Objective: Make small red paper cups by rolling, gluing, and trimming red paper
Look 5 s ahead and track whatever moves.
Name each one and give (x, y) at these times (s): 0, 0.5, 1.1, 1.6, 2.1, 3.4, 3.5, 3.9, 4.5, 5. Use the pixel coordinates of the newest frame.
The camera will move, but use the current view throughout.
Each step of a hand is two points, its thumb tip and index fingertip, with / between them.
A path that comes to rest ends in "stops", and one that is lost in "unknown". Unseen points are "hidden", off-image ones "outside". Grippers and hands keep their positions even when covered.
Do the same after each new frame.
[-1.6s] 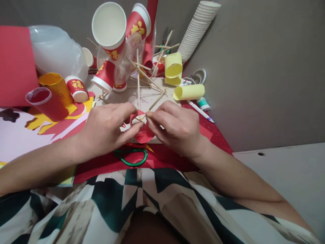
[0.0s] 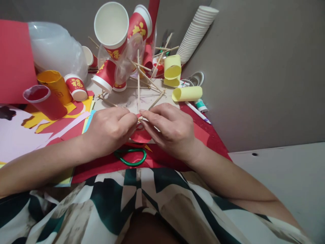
red paper tube: (141, 131) (140, 132) (142, 134) (142, 132) (142, 129) (148, 128) (148, 128) (141, 133) (138, 146) (136, 137)
left hand: (136, 121)/(130, 127) (135, 120)/(128, 126) (138, 123)/(132, 123) (137, 122)/(130, 123) (137, 121)/(129, 121) (135, 120)/(135, 121) (139, 122)/(136, 123) (132, 119)/(132, 125) (132, 130)/(131, 135) (133, 123)/(132, 128)
right hand: (144, 120)/(139, 115) (144, 120)/(143, 123) (144, 120)/(144, 125) (143, 119)/(143, 122) (146, 118)/(146, 123) (153, 113)/(148, 118) (152, 114)/(148, 119) (142, 118)/(140, 120) (140, 128)/(147, 135) (138, 121)/(141, 126)

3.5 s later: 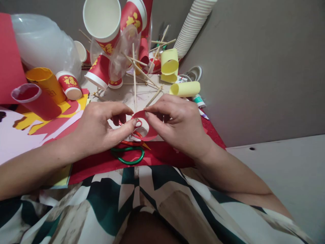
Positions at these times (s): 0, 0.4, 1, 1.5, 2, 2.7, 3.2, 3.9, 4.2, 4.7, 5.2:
red paper tube: (145, 127) (137, 132) (135, 145) (133, 136) (132, 136) (132, 144) (129, 148) (133, 145) (132, 147) (129, 127) (130, 124)
red paper sheet with round cutout: (197, 131) (197, 131) (197, 131) (197, 131) (197, 131) (191, 111) (192, 115) stops
pink glue gun: hidden (183, 142) (183, 142) (183, 142) (182, 140) (193, 127) (206, 132) stops
left hand: (134, 120)/(132, 121) (128, 118)/(128, 124) (128, 129)/(127, 135) (129, 122)/(128, 127) (126, 119)/(123, 124) (128, 128)/(125, 131) (128, 134)/(121, 140) (131, 129)/(123, 134) (132, 129)/(125, 136) (133, 102)/(137, 106) (133, 131)/(139, 122)
right hand: (148, 112)/(144, 117) (138, 116)/(136, 118) (136, 127)/(143, 134) (134, 119)/(137, 125) (188, 143)/(191, 136) (200, 126)/(202, 123) (130, 134)/(138, 141) (133, 131)/(138, 136) (132, 131)/(137, 140) (136, 112)/(139, 117) (132, 115)/(141, 121)

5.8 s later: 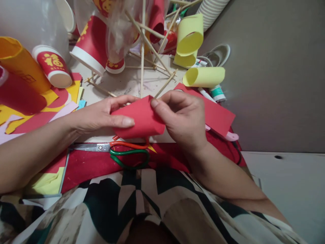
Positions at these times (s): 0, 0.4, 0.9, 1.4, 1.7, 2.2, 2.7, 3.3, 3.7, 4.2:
red paper tube: (139, 119) (147, 92) (131, 99) (134, 105) (133, 105) (136, 111) (135, 114) (135, 106) (135, 107) (133, 104)
left hand: (139, 121)/(144, 106) (112, 65)/(118, 88) (120, 85)/(134, 82) (126, 91)/(139, 92) (128, 94)/(144, 91) (131, 101)/(145, 98) (134, 110)/(146, 105) (138, 123)/(151, 116) (141, 127)/(149, 115) (147, 114)/(143, 118)
right hand: (152, 100)/(159, 114) (164, 84)/(163, 92) (168, 78)/(158, 97) (154, 90)/(159, 108) (152, 91)/(151, 103) (156, 95)/(156, 108) (157, 97)/(151, 103) (167, 81)/(163, 107) (158, 92)/(155, 103) (158, 87)/(157, 109)

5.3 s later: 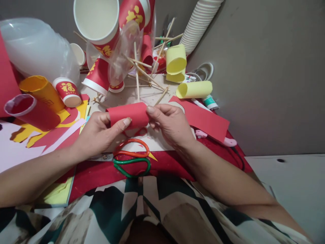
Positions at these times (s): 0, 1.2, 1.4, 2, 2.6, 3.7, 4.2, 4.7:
red paper tube: (128, 117) (126, 114) (119, 111) (97, 125) (95, 129) (95, 129) (95, 129) (99, 130)
left hand: (136, 120)/(134, 123) (137, 139)/(123, 87) (133, 123)/(127, 97) (112, 140)/(95, 103) (99, 151)/(65, 89) (45, 100)/(72, 84) (90, 150)/(93, 99) (102, 151)/(104, 110)
right hand: (146, 106)/(149, 121) (139, 114)/(144, 117) (135, 119)/(134, 122) (130, 130)/(129, 134) (130, 132)/(131, 136) (130, 137)/(130, 140) (130, 137)/(130, 141) (128, 141)/(129, 145)

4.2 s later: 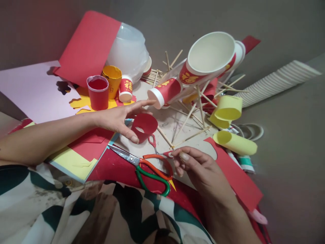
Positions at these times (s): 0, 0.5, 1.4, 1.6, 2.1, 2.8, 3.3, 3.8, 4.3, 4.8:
red paper tube: (144, 127) (145, 130) (143, 126) (143, 123) (142, 122) (143, 116) (138, 112) stops
red paper sheet with round cutout: (239, 178) (239, 178) (239, 178) (239, 178) (239, 178) (224, 156) (225, 168) (225, 158) (254, 175) (173, 201)
left hand: (136, 144)/(159, 102) (141, 150)/(154, 114) (145, 141)/(152, 117) (146, 139)/(152, 116) (139, 135)/(154, 117) (148, 116)/(150, 110) (143, 103)/(145, 103) (144, 102)/(145, 105) (146, 106)/(145, 102) (146, 109)/(146, 103)
right hand: (177, 153)/(172, 155) (174, 155)/(168, 158) (171, 156)/(167, 160) (176, 154)/(169, 156) (231, 155)/(225, 151) (232, 167)/(229, 169) (225, 173)/(233, 165) (236, 164)/(231, 166) (282, 171)/(284, 167) (167, 171)/(163, 161)

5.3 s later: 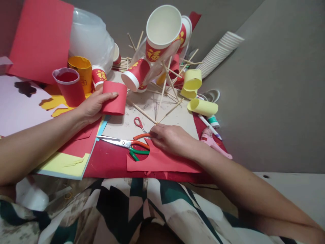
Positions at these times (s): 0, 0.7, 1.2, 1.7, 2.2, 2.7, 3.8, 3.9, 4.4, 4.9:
red paper tube: (114, 98) (110, 93) (103, 69) (101, 71) (105, 74) (113, 87) (107, 86) (109, 88) (122, 91) (146, 102)
red paper sheet with round cutout: (164, 158) (170, 164) (166, 156) (174, 156) (139, 161) (166, 158) (151, 140) (148, 137) stops
large scissors with green and orange handles: (131, 144) (136, 147) (135, 134) (135, 127) (103, 130) stops
ferris wheel model of sticks and paper cups: (158, 69) (158, 69) (158, 69) (158, 69) (158, 69) (158, 69) (158, 69) (158, 69) (155, 70) (153, 62)
left hand: (119, 94)/(118, 89) (116, 86)/(115, 85) (99, 62)/(107, 58) (100, 62)/(104, 59) (105, 70)/(104, 66) (113, 82)/(118, 80) (111, 80)/(114, 78) (113, 81)/(115, 79) (127, 84)/(127, 82) (159, 93)/(151, 87)
right hand: (152, 137)/(153, 139) (157, 141)/(164, 142) (157, 135)/(161, 135) (158, 132)/(162, 132) (131, 136)/(129, 136) (157, 138)/(153, 132) (153, 122)/(152, 120) (159, 120)/(157, 117) (153, 113)/(154, 117) (155, 109)/(156, 104)

